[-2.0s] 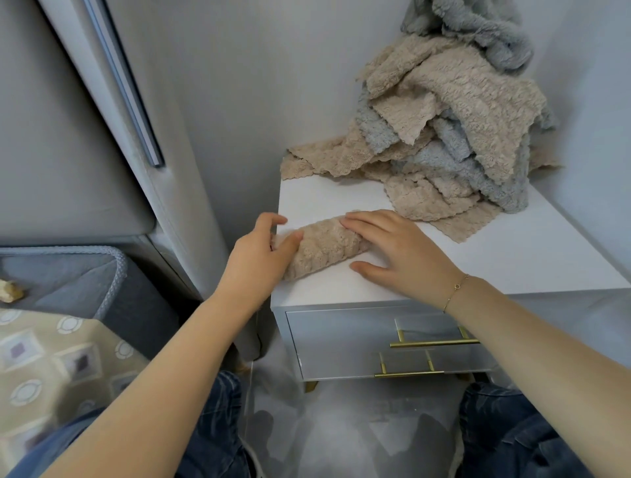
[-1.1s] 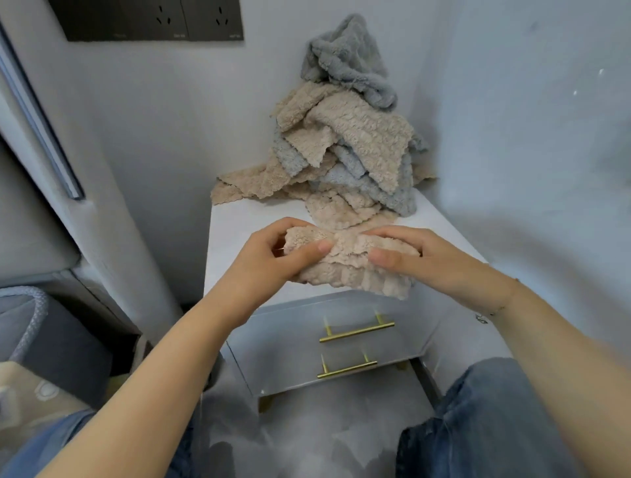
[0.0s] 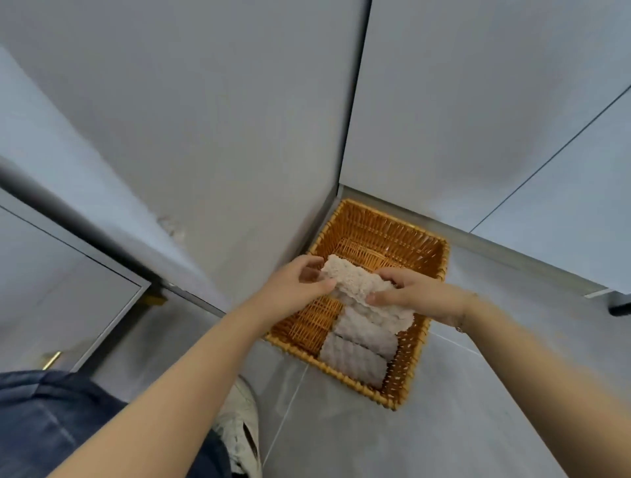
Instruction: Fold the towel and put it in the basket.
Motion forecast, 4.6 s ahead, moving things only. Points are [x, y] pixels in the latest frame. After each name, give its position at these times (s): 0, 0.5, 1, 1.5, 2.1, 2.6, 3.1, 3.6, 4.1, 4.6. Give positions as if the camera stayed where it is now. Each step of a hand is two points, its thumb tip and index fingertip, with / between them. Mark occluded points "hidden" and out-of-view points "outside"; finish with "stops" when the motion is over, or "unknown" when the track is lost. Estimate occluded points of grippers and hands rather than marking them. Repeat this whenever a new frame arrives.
beige towel: [365, 292] [381, 292] [373, 301] [372, 306] hidden hidden hidden hidden hidden hidden
left hand: [339, 277]/[329, 256] [313, 328]/[300, 289] [310, 327]/[302, 292] [311, 318]/[304, 294] [270, 301]/[282, 280] outside outside outside unknown
right hand: [365, 300]/[359, 290] [392, 304]/[391, 291] [376, 304]/[381, 287] [372, 312]/[374, 292] [304, 294]/[294, 288] outside outside outside outside outside

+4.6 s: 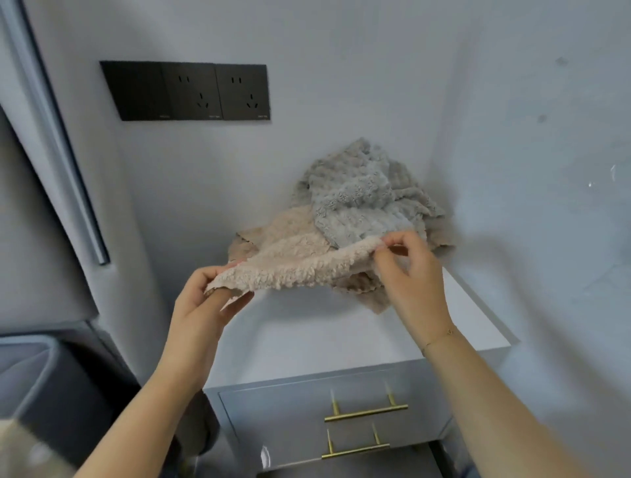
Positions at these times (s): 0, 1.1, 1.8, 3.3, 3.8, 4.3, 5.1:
beige towel: [296, 258] [310, 307] [293, 315] [278, 263] [290, 347] [287, 332] [276, 329]
gray towel: [360, 197] [389, 157] [386, 171] stops
left hand: [234, 286]/[240, 278] [249, 313]/[248, 312] [242, 309]/[239, 314] [148, 260]/[157, 264] [208, 346]/[202, 362] [199, 308]/[202, 321] [215, 302]/[201, 304]
right hand: [378, 247]/[377, 247] [422, 143]/[430, 136] [317, 335]/[312, 307] [366, 231]/[358, 225] [378, 332]/[381, 351] [346, 294]/[367, 309] [316, 332]/[310, 319]

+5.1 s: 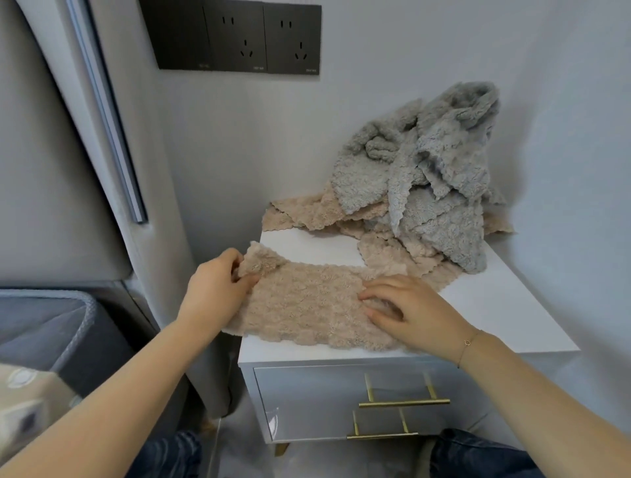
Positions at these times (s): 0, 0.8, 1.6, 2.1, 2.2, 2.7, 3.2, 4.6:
beige towel: [315, 304] [344, 315] [319, 298] [318, 297] [318, 296] [317, 296] [317, 296] [310, 290]
left hand: [257, 269]/[242, 270] [332, 277]/[332, 259] [322, 389]/[325, 336] [305, 352]/[295, 350] [306, 341]/[294, 350] [296, 329]/[289, 320] [284, 371]/[302, 342] [287, 337]/[303, 320]
right hand: [364, 311]/[355, 297] [375, 310]/[356, 290] [354, 397]/[342, 345] [360, 353]/[361, 346] [359, 345]/[360, 345] [352, 327]/[353, 313] [353, 360]/[347, 332] [355, 324]/[336, 311]

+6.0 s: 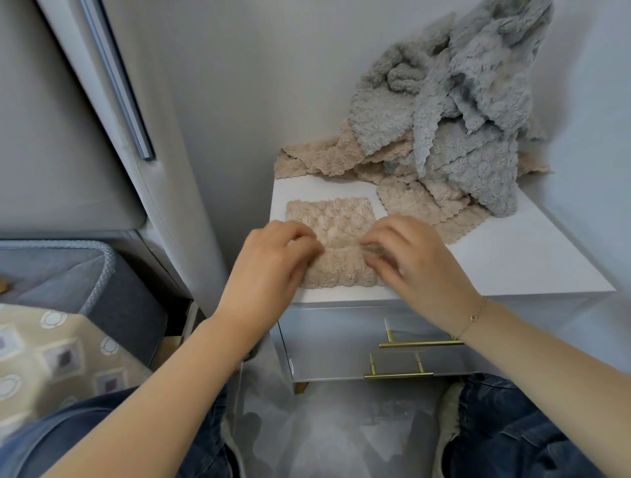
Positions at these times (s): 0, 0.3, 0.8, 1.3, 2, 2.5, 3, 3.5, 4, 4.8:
beige towel: [335, 243] [335, 244] [341, 266] [337, 258] [335, 253] [344, 273] [346, 268] [341, 259] [350, 269] [546, 296]
left hand: [307, 251]/[316, 245] [331, 293]/[325, 253] [323, 304]/[323, 273] [315, 267]/[310, 260] [312, 262]/[317, 253] [313, 311]/[320, 271] [324, 284]/[312, 274] [315, 243]/[302, 238] [329, 271]/[318, 263] [500, 249]/[489, 248]
right hand: [369, 256]/[364, 241] [360, 286]/[349, 248] [374, 296]/[376, 274] [370, 259]/[379, 269] [369, 247]/[353, 245] [371, 296]/[370, 261] [378, 260]/[383, 270] [364, 234]/[381, 239] [360, 287]/[345, 236] [561, 281]/[534, 274]

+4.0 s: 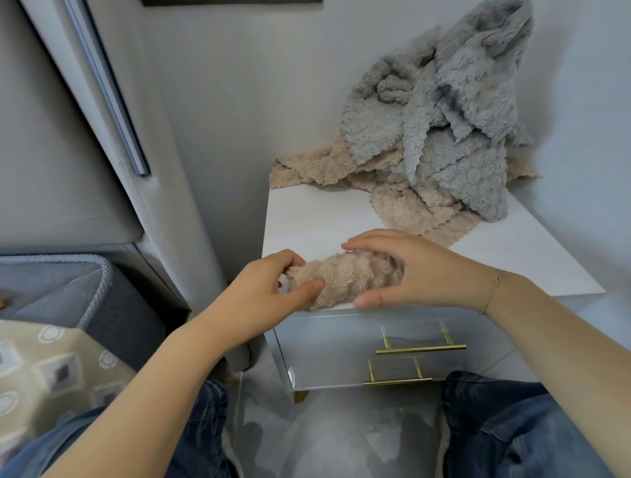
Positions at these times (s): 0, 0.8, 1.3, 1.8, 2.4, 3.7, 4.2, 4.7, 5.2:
beige towel: [343, 278] [531, 303] outside outside outside outside outside outside hidden
left hand: [323, 280]/[313, 273] [486, 257]/[477, 256] outside outside outside outside outside outside outside
right hand: [354, 296]/[339, 245] [545, 288]/[520, 281] outside outside outside outside outside outside outside

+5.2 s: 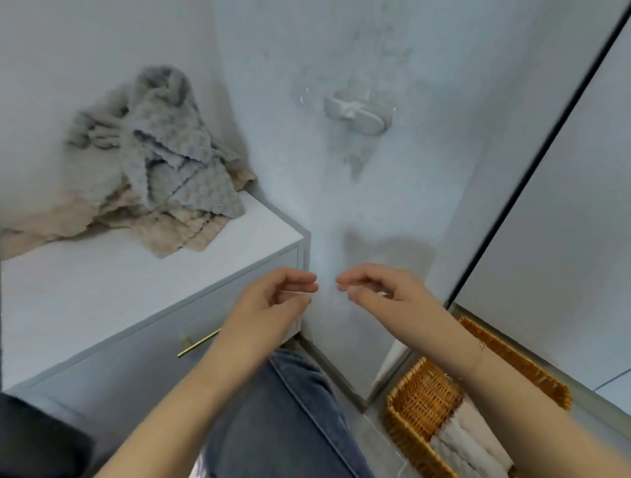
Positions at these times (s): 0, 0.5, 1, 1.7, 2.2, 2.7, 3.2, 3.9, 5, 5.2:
gray towel: [166, 123] [166, 123] [131, 119] [122, 132] [123, 159] [114, 247] [11, 276] [30, 277] [71, 287] [76, 285]
gray towel: [197, 187] [197, 187] [197, 187] [197, 187] [197, 187] [197, 187] [165, 167] [169, 163] [157, 171] [157, 171]
left hand: [304, 298]/[318, 280] [137, 260]/[145, 246] [133, 187]/[121, 191] [81, 179]/[92, 168] [93, 212]/[91, 201] [113, 239]/[109, 227] outside/[26, 244] [70, 299]/[15, 243] [20, 299]/[8, 289] [39, 294]/[32, 279]
right hand: [346, 286]/[331, 281] [178, 226]/[169, 222] [175, 197]/[168, 184] [161, 181]/[179, 132] [186, 153]/[170, 136] [136, 241]/[115, 226] [158, 227]/[110, 197] [148, 204]/[125, 186] [113, 232]/[136, 243] [100, 252]/[130, 255]

